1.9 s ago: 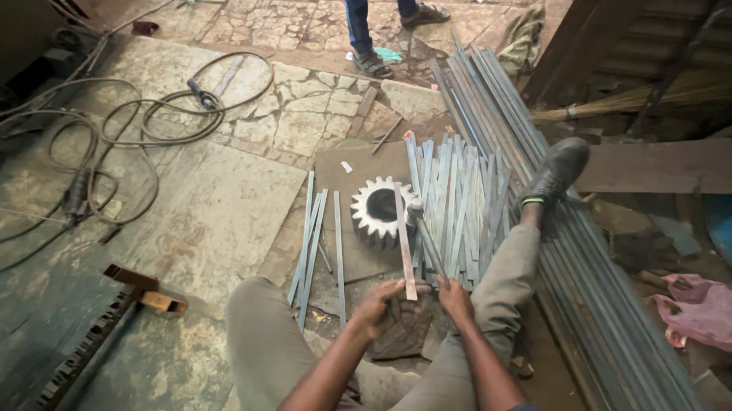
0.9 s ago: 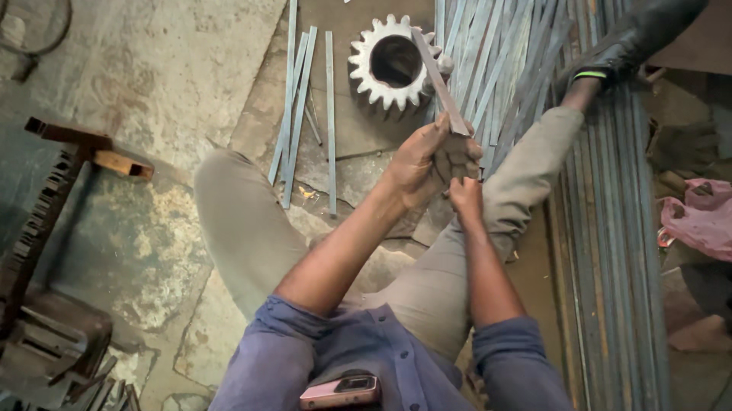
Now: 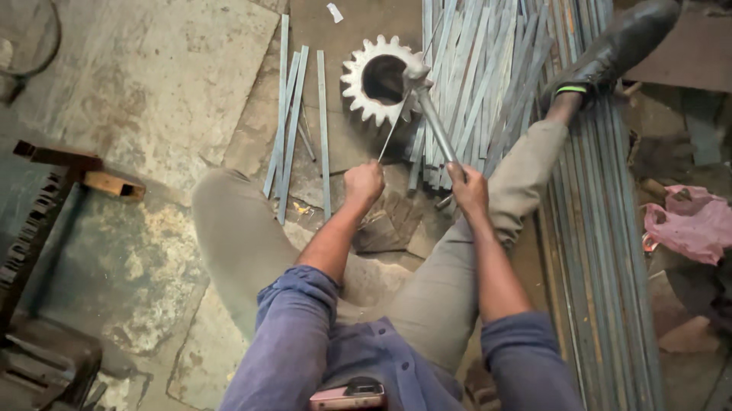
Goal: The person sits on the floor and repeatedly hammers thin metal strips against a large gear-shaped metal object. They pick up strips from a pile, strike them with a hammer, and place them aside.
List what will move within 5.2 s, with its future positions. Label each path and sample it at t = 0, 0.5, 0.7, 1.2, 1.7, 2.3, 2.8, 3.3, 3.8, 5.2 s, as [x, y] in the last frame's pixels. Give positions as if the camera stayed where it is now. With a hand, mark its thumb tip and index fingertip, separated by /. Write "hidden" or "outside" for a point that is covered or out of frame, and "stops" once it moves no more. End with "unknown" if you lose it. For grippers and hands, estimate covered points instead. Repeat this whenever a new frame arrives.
steel hammer: [431, 112] [445, 93] [451, 89] [437, 99] [400, 193] [400, 191] [388, 178] [390, 195] [391, 161] [405, 169]
thin flat metal strip: [397, 120] [390, 133] [388, 139] [385, 150] [394, 116] hidden hidden hidden hidden hidden
thin flat metal strip: [324, 134] [324, 134] [324, 134] [324, 134] [324, 134] [324, 134] [324, 134] [324, 134] [324, 134] [332, 117]
left hand: [378, 170]/[374, 176] [359, 203]/[357, 209] [357, 213]/[354, 217] [354, 227]/[351, 226] [372, 186]/[365, 176] [371, 141]/[364, 133] [341, 123]/[325, 126] [356, 122]/[335, 130] [357, 155]/[324, 144] [345, 161]/[327, 160]
right hand: [450, 162]/[451, 171] [459, 148]/[456, 162] [463, 141]/[458, 157] [443, 141]/[448, 152] [404, 198]/[396, 217] [396, 215]/[399, 184] [387, 195]/[394, 184] [392, 221]/[394, 214] [388, 174]/[394, 168] [401, 189]/[406, 185]

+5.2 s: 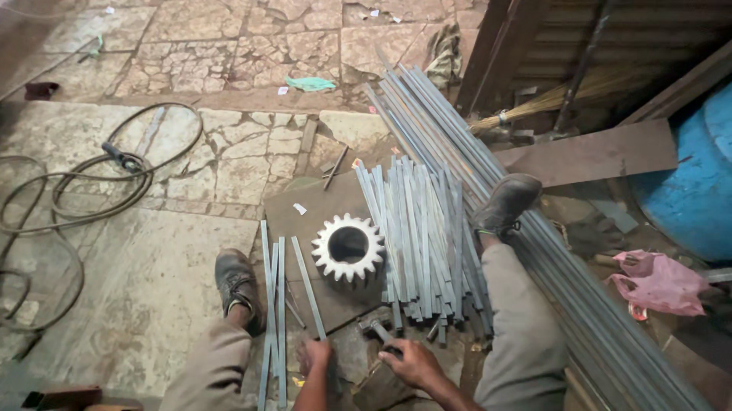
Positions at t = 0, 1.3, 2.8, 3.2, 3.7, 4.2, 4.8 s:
steel hammer: [382, 335] [376, 343] [382, 349] [377, 352] [385, 357] [428, 268] [407, 254]
thin flat metal strip: [311, 297] [329, 277] [345, 279] [345, 271] [350, 269] [364, 300] [368, 316]
left hand: [328, 335]/[312, 338] [331, 320]/[336, 334] [347, 306]/[358, 313] [347, 307]/[346, 315] [353, 298]/[343, 297] [357, 331]/[353, 338] [360, 367]/[354, 368]
right hand: [382, 356]/[388, 349] [373, 364]/[378, 353] [381, 369]/[386, 349] [379, 366]/[388, 354] [389, 372]/[389, 377] [438, 309]/[440, 287] [412, 286]/[419, 268]

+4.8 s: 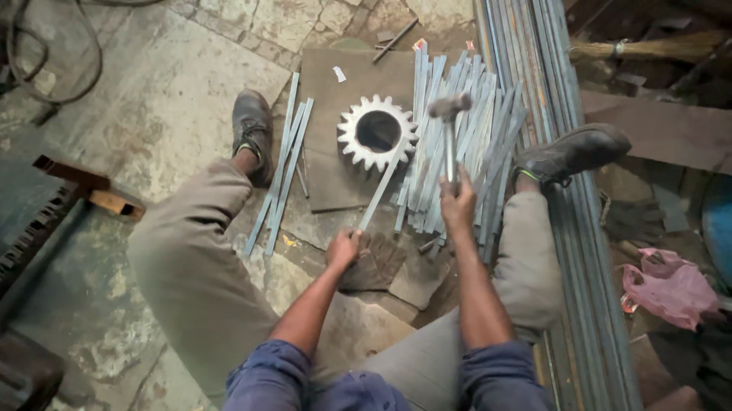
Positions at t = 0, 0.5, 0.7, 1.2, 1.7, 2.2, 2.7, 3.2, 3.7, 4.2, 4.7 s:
steel hammer: [450, 143] [420, 161] [416, 160] [423, 172] [479, 134] [459, 86] [433, 170] [438, 162] [434, 165] [467, 137] [451, 129]
thin flat metal strip: [381, 191] [373, 187] [374, 174] [384, 172] [384, 170] [387, 174] [401, 192] [430, 143] [417, 157] [408, 156] [403, 167]
left hand: [359, 231]/[353, 230] [352, 221]/[348, 225] [354, 208]/[350, 218] [376, 134]/[395, 147] [367, 214]/[359, 212] [367, 231]/[366, 236] [399, 223]/[409, 218] [433, 173]/[454, 183] [416, 206]/[432, 213] [396, 212]/[400, 224] [386, 246]/[388, 255]
right hand: [442, 177]/[456, 162] [423, 179]/[431, 170] [423, 183]/[429, 174] [431, 184]/[426, 179] [478, 171]/[475, 164] [455, 122]/[456, 119] [440, 200]/[445, 190] [442, 199]/[444, 190] [443, 194]/[435, 206] [461, 175]/[452, 178] [452, 169]/[446, 173]

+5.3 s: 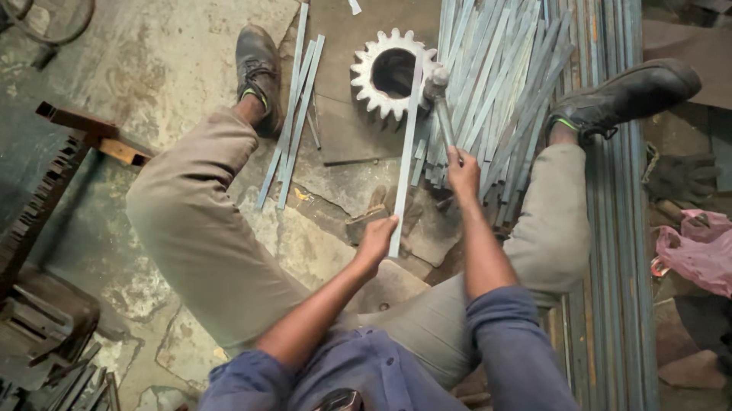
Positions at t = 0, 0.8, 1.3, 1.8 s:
steel hammer: [445, 116] [454, 114] [500, 97] [466, 81]
thin flat metal strip: [407, 154] [437, 118] [424, 85] [413, 119]
left hand: [396, 215]/[402, 231] [432, 144]/[451, 156] [405, 146]/[405, 166] [387, 194]/[385, 205]
right hand: [451, 147]/[451, 151] [458, 146]/[455, 151] [481, 138]/[473, 125] [468, 130]/[464, 127]

